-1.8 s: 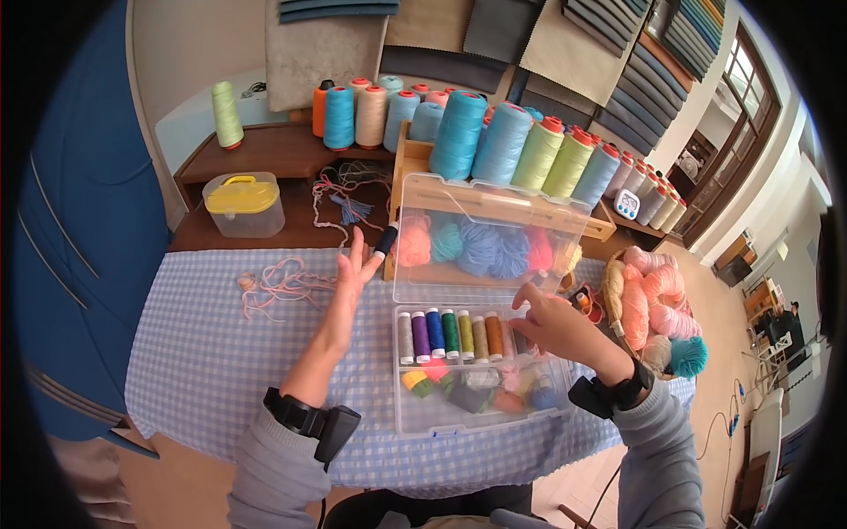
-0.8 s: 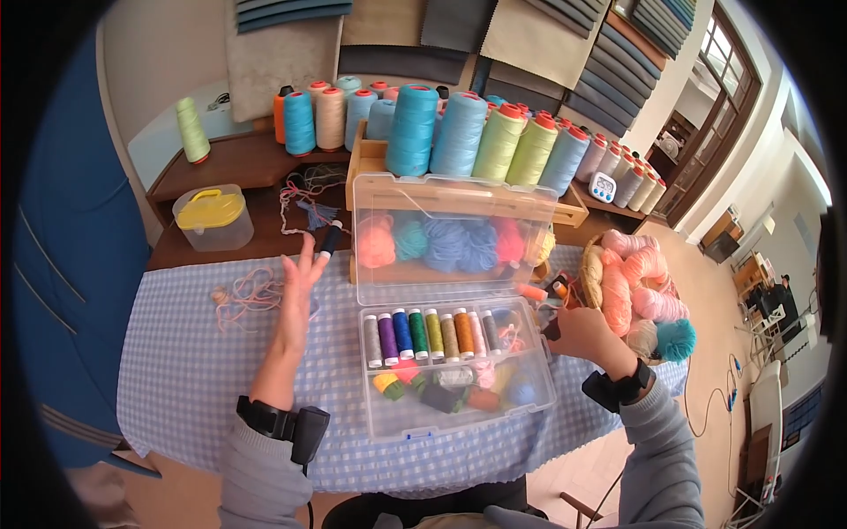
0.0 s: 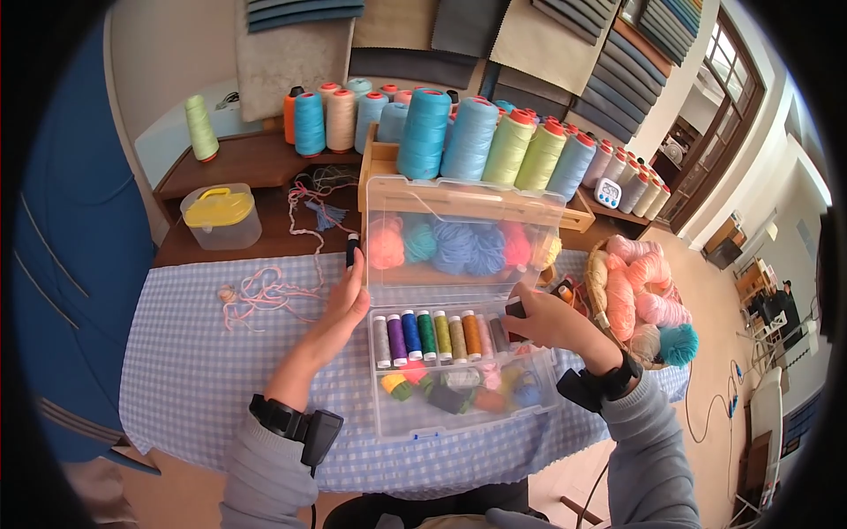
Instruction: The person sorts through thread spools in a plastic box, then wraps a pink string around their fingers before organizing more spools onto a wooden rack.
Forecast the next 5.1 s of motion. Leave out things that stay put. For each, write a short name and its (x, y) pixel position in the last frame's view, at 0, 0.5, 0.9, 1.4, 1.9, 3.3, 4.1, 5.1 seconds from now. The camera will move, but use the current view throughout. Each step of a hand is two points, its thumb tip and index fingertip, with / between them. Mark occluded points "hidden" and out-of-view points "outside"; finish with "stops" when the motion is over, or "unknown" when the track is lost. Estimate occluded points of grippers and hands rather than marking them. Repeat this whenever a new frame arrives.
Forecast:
dark olive thread spool: (516, 309) (541, 305) (531, 324) stops
neon yellow thread spool: (578, 349) (578, 349) (578, 349) (572, 332) (578, 329) (521, 331) stops
pink yarn strand: (562, 314) (562, 314) (562, 314) (562, 314) (562, 314) (566, 320) (571, 317) (682, 244)
left hand: (363, 289)/(358, 255) (361, 288)/(360, 256) (379, 301)/(366, 258) (386, 306)/(366, 263) unknown
right hand: (507, 318)/(521, 303) (524, 317)/(535, 299) (535, 319)/(545, 297) (567, 345)/(586, 333) (573, 331)/(586, 321) (570, 312)/(573, 302) (576, 306)/(572, 292) (709, 228)/(708, 224)

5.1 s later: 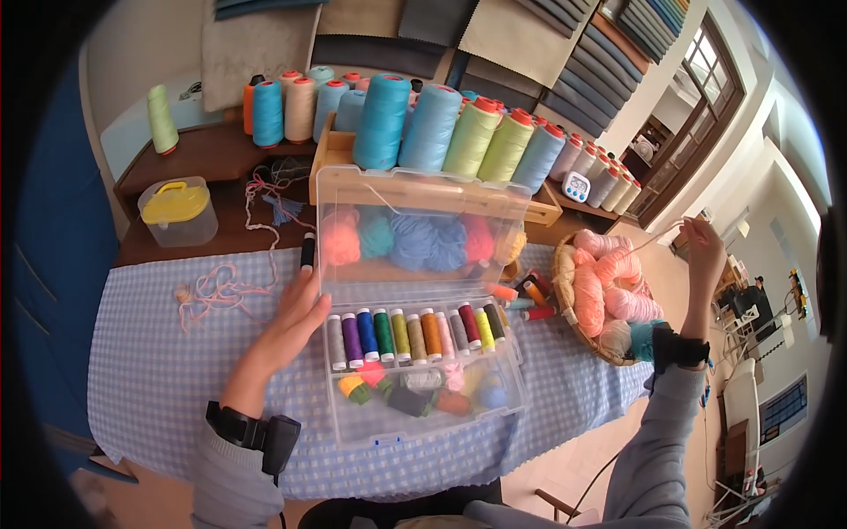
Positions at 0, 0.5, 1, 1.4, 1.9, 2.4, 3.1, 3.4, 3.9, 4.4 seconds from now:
light blue thread spool: (520, 304) (520, 304) (517, 303) (514, 303) (511, 302) (531, 324) (541, 342) (542, 329) (375, 427) (366, 440)
red thread spool: (539, 313) (539, 313) (539, 313) (539, 313) (539, 313) (539, 313) (531, 353) (485, 364) (358, 382) (345, 399)
right hand: (684, 224)/(682, 220) (582, 310)/(579, 259) (515, 311)/(522, 264) (514, 297)/(523, 271) (515, 310)/(523, 291) (524, 335)/(529, 316) (536, 356)/(546, 334) (542, 347)/(550, 324) (395, 406)/(367, 388) (385, 413)/(347, 408)

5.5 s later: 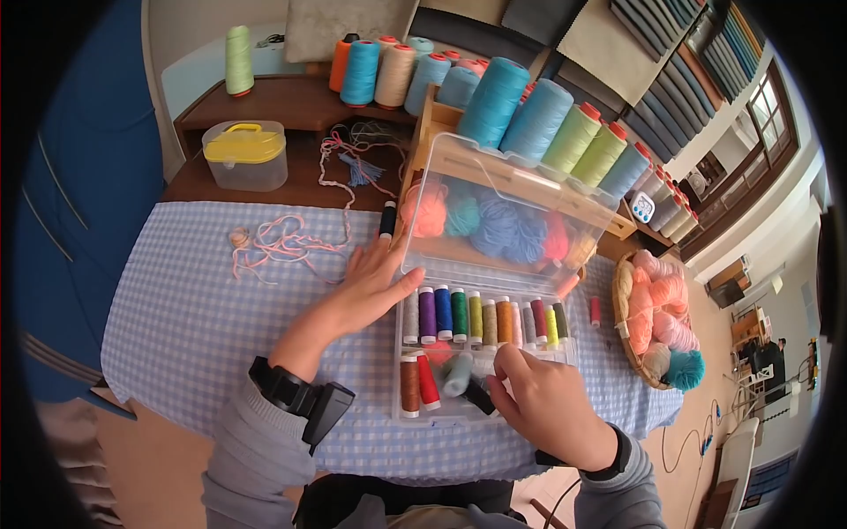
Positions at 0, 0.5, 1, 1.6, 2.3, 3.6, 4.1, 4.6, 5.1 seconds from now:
black thread spool: (479, 395) (491, 378) (466, 378) stops
hot pink thread spool: (594, 311) (594, 311) (594, 311) (594, 311) (594, 311) hidden hidden hidden (529, 343)
peach thread spool: (566, 286) (566, 286) (566, 286) (566, 286) (566, 286) (572, 285) (571, 288) (562, 312) (545, 349)
right hand: (493, 387)/(507, 366) (493, 398)/(511, 386) (456, 388)/(492, 383) (478, 376)/(505, 356) (492, 398)/(507, 391) (570, 317)/(569, 286) (565, 314)/(570, 290) (578, 313)/(576, 287) (533, 365)/(542, 333)

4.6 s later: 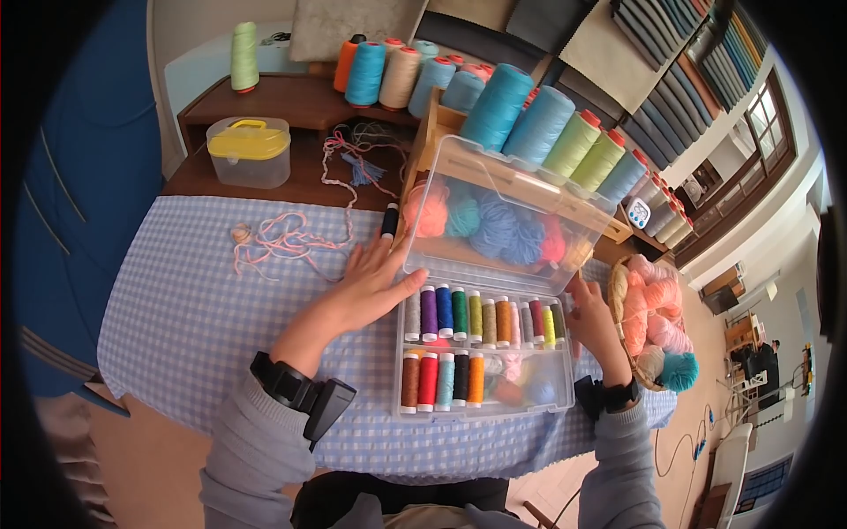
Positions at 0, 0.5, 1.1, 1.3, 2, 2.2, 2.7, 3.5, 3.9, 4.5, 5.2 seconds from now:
hot pink thread spool: hidden (529, 341) (509, 369) (510, 369) (503, 382) stops
peach thread spool: (559, 312) (544, 347) (521, 383) (516, 385) (532, 389) (522, 386) stops
light pink thread spool: (576, 348) (576, 348) (576, 348) (576, 348) (576, 348) (576, 348) (576, 348) (586, 316) (564, 313) (529, 383) (529, 383)
right hand: (574, 314)/(573, 289) (532, 362)/(541, 331) (512, 389)/(520, 366) (518, 399)/(520, 365) (535, 373)/(544, 346) (532, 367)/(541, 341) (531, 411)/(543, 399) (581, 321)/(592, 324) (560, 317)/(573, 322) (550, 354)/(561, 369) (576, 278)/(554, 276)

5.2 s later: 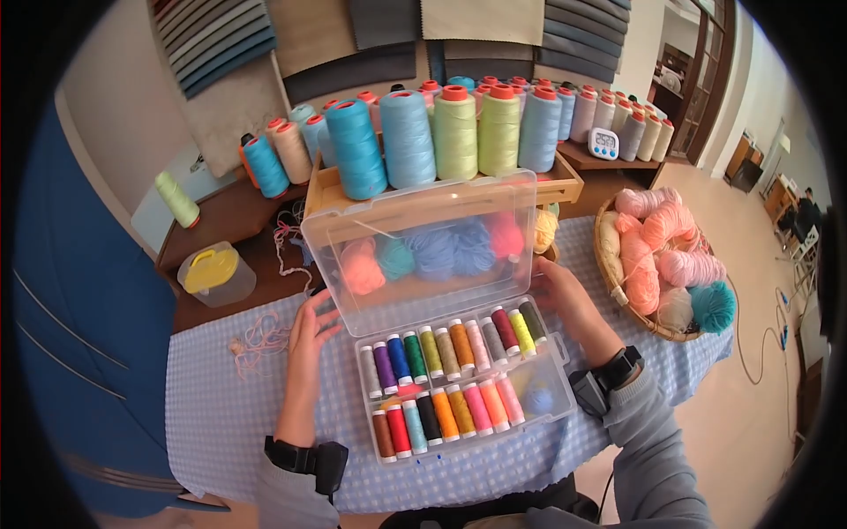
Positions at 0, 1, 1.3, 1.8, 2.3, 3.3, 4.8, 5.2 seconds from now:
navy thread spool: hidden hidden (306, 283) (222, 289) (235, 356) (459, 412) (493, 340) (491, 342)
left hand: (307, 305)/(328, 293) (303, 306)/(320, 291) (291, 305)/(303, 284) (232, 309)/(223, 279) (207, 340)/(220, 329) (463, 484)/(474, 437) (518, 436)/(501, 360) (518, 436)/(508, 366)
right hand: (540, 263)/(516, 270) (540, 374)/(524, 384) (547, 337)/(524, 353) (566, 256)/(548, 271) (560, 257)/(544, 272) (559, 261)/(542, 272) (539, 307)/(539, 320) (539, 308)/(543, 304)

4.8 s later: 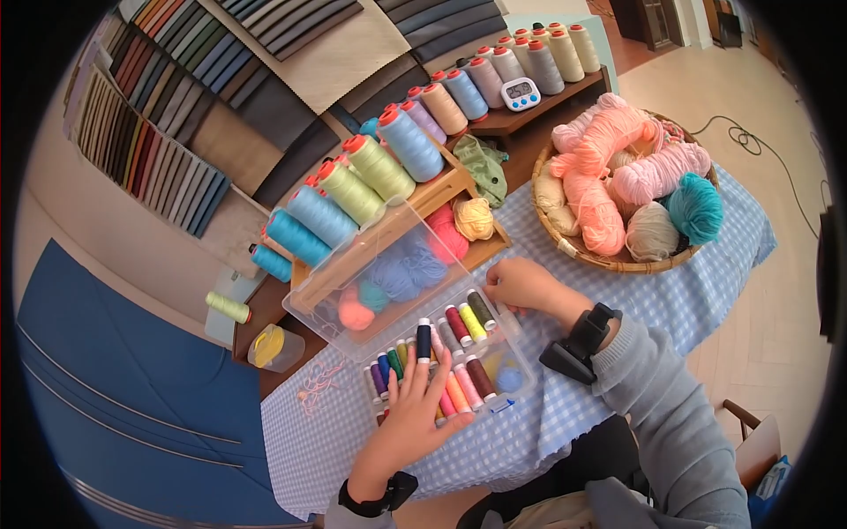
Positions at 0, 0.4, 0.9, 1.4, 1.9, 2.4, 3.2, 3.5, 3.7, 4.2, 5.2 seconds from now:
navy thread spool: (423, 340) (427, 341) (428, 340) (429, 340) (472, 332) (461, 342) (359, 333) (325, 380) (309, 380) (318, 370) (413, 378)
white thread spool: (517, 308) (515, 316) (487, 300) (493, 359) (497, 361) (492, 370) stops
left hand: (473, 417)/(442, 354) (482, 417)/(452, 357) (487, 420)/(450, 356) (487, 420)/(451, 356) (525, 428)/(504, 356) (503, 446)/(494, 376) (347, 401)/(359, 351) (303, 370)/(319, 362) (297, 358)/(310, 350) (291, 362)/(301, 346) (400, 447)/(413, 418)
right hand: (489, 291)/(499, 302) (495, 291)/(501, 285) (465, 272)/(478, 271) (460, 335)/(476, 339) (455, 289)/(462, 310) (458, 284)/(459, 303) (464, 269)/(461, 288) (483, 243)/(485, 264) (485, 245)/(485, 265) (478, 244)/(482, 266) (432, 380)/(419, 365)

